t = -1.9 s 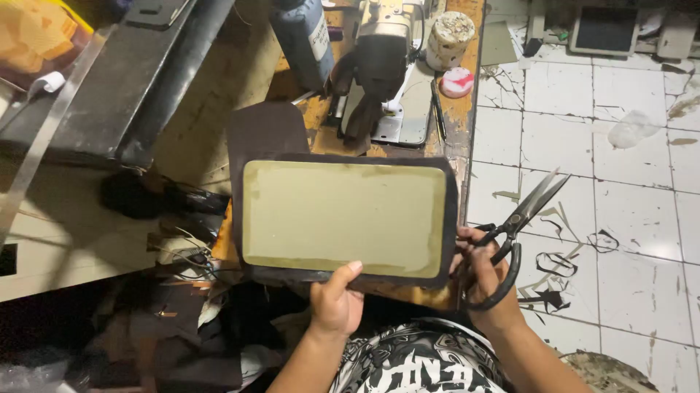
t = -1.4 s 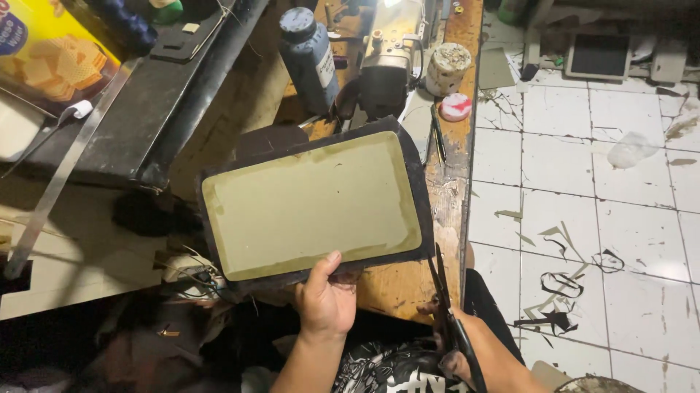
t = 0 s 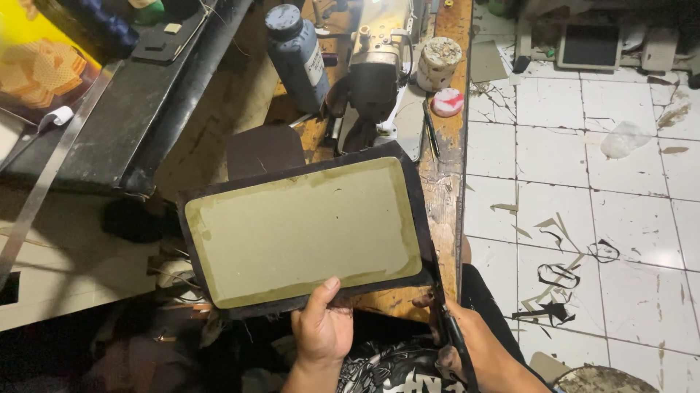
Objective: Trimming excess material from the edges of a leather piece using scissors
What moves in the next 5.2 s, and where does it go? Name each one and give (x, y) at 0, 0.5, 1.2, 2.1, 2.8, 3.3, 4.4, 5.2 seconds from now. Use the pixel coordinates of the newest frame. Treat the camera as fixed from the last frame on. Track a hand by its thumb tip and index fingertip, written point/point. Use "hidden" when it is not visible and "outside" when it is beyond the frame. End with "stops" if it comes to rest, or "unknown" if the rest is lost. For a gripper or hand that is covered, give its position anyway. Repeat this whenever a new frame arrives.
dark leather panel with olive backing: (305, 233) (315, 244) (312, 249) (322, 261) (320, 262) (317, 262) (329, 269) (325, 267)
large black-handled scissors: (442, 302) (449, 301) (444, 297) (447, 291) (446, 295) (444, 295) (453, 286) (450, 285)
left hand: (332, 282)/(311, 256) (341, 292)/(338, 284) (337, 298)/(314, 268) (346, 309)/(330, 288) (344, 311)/(323, 285) (341, 310)/(326, 289) (349, 319)/(327, 294) (344, 317)/(327, 294)
right hand: (426, 339)/(413, 300) (434, 329)/(425, 317) (435, 325)/(426, 321) (443, 321)/(416, 309) (431, 322)/(418, 307) (430, 318)/(430, 324) (444, 318)/(435, 314) (436, 309)/(442, 318)

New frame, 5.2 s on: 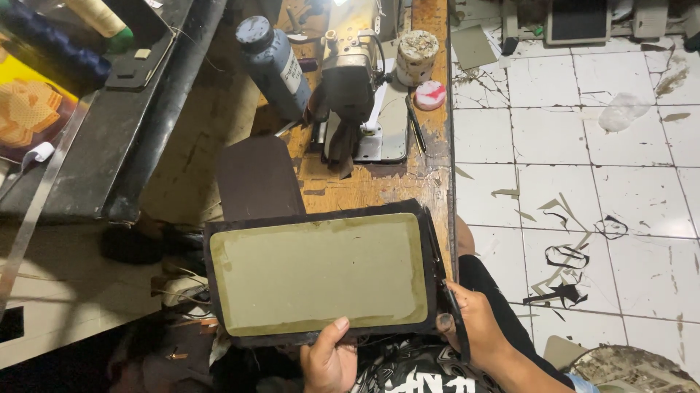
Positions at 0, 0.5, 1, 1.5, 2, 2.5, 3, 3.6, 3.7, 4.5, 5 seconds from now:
dark leather panel with olive backing: (319, 274) (300, 267) (295, 266) (283, 261) (300, 260) (329, 287) (332, 291) (319, 291) (314, 296) (317, 272) (288, 262)
large black-handled scissors: (443, 282) (442, 290) (437, 288) (442, 300) (453, 269) (418, 242) (417, 239) (437, 253) (441, 251) (464, 205) (424, 256)
left hand: (342, 322)/(324, 301) (302, 321)/(280, 285) (296, 320)/(278, 289) (279, 317)/(263, 283) (285, 311)/(284, 284) (294, 322)/(307, 296) (293, 325)/(304, 295) (268, 323)/(286, 302) (265, 326)/(283, 302) (300, 317)/(313, 287) (326, 307)/(310, 274)
right hand: (429, 308)/(439, 315) (442, 329)/(411, 291) (445, 335)/(422, 310) (464, 336)/(425, 323) (454, 311)/(434, 289) (420, 284)/(397, 254) (420, 284)/(401, 258) (448, 303)/(427, 268) (448, 301)/(433, 270) (423, 263)/(420, 248) (435, 295)/(401, 282)

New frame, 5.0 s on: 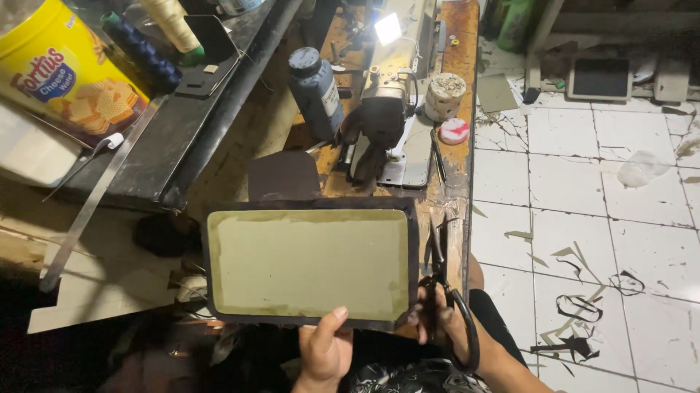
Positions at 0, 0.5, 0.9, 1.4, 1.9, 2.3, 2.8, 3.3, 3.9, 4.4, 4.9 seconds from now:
dark leather panel with olive backing: (310, 264) (315, 276) (315, 277) (310, 276) (300, 273) (301, 272) (297, 270) (314, 275) (321, 280) (310, 293) (329, 303)
large black-handled scissors: (440, 273) (438, 285) (439, 287) (442, 289) (443, 294) (440, 301) (441, 304) (457, 287) (460, 265) (414, 270) (404, 256)
left hand: (340, 311)/(327, 279) (342, 326)/(329, 292) (341, 327)/(328, 292) (336, 330)/(321, 292) (321, 330)/(303, 293) (315, 334)/(306, 303) (309, 336)/(301, 301) (315, 339)/(309, 304) (315, 342)/(315, 309) (286, 345)/(301, 316) (290, 350)/(304, 319)
right hand: (449, 310)/(414, 296) (440, 320)/(430, 321) (443, 325)/(416, 305) (446, 316)/(429, 314) (449, 337)/(431, 321) (445, 350)/(421, 313) (443, 343)/(438, 328) (449, 343)/(432, 305) (451, 296)/(436, 282) (419, 309)/(400, 281) (409, 290)/(415, 289)

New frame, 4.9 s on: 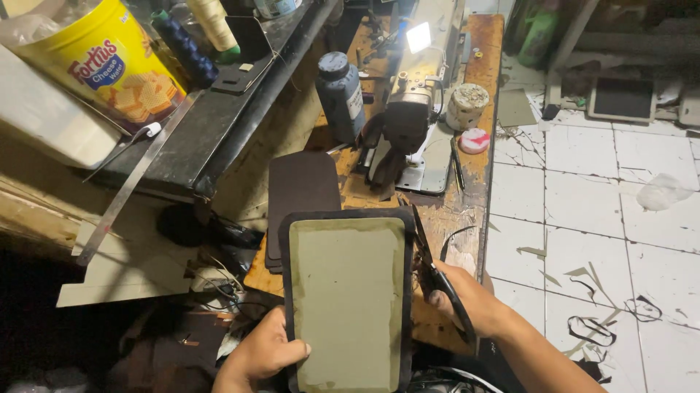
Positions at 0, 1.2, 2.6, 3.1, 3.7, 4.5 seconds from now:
dark leather panel with olive backing: (347, 302) (339, 305) (305, 289) (343, 301) (357, 276) (357, 280)
large black-handled scissors: (427, 260) (454, 274) (403, 217) (435, 201) (499, 236) (517, 277)
thin dark leather offcut strip: (450, 237) (450, 237) (450, 237) (450, 237) (450, 237) (467, 240)
left hand: (306, 346)/(321, 317) (286, 344)/(313, 336) (287, 338)/(293, 315) (325, 339)/(328, 320) (388, 295)/(371, 261) (453, 250)/(460, 242)
right hand: (432, 293)/(435, 294) (456, 309)/(442, 292) (412, 234)/(425, 219) (449, 217)/(454, 200) (514, 262)/(526, 238) (530, 299)/(544, 277)

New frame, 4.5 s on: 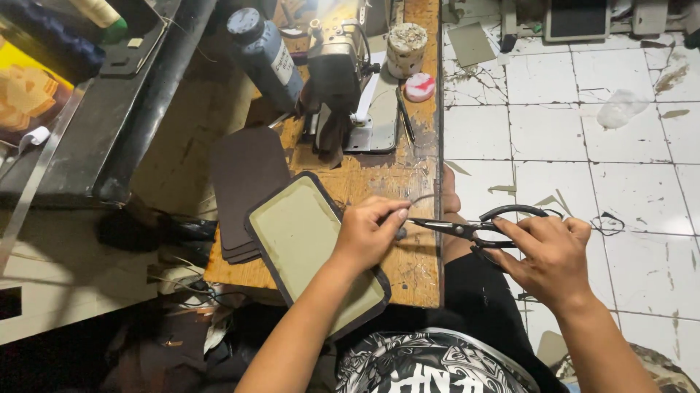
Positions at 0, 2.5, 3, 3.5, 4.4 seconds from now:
large black-handled scissors: (468, 230) (369, 179) (362, 188) stops
right hand: (486, 248)/(498, 224) (413, 186)/(425, 169) (400, 217)/(416, 227) (403, 231)/(432, 250) (365, 341)/(350, 256)

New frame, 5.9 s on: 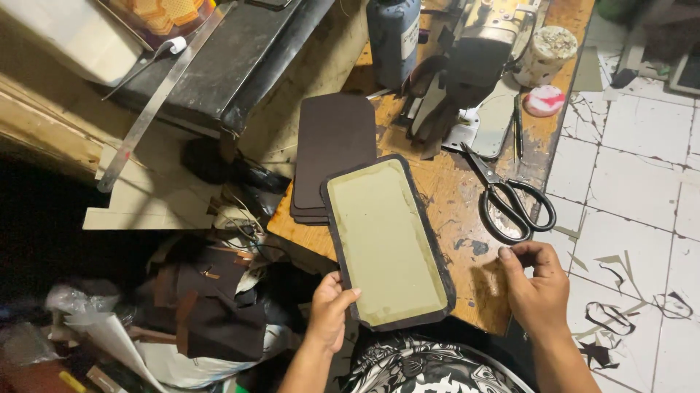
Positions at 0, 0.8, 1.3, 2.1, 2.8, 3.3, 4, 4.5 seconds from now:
dark leather panel with olive backing: (386, 242) (423, 250) (447, 253) (447, 264) (448, 261) (446, 264) (443, 269) (437, 269)
left hand: (357, 289)/(350, 276) (372, 301)/(365, 280) (390, 302)/(384, 277) (388, 265)/(399, 263) (376, 259)/(392, 269) (392, 256)/(388, 271) (379, 242)/(401, 246) (360, 234)/(385, 232)
right hand: (507, 252)/(513, 252) (474, 290)/(465, 254) (475, 284)/(473, 261) (478, 290)/(473, 269) (479, 290)/(475, 266) (478, 294)/(475, 271) (476, 298)/(473, 269) (473, 298)/(469, 270)

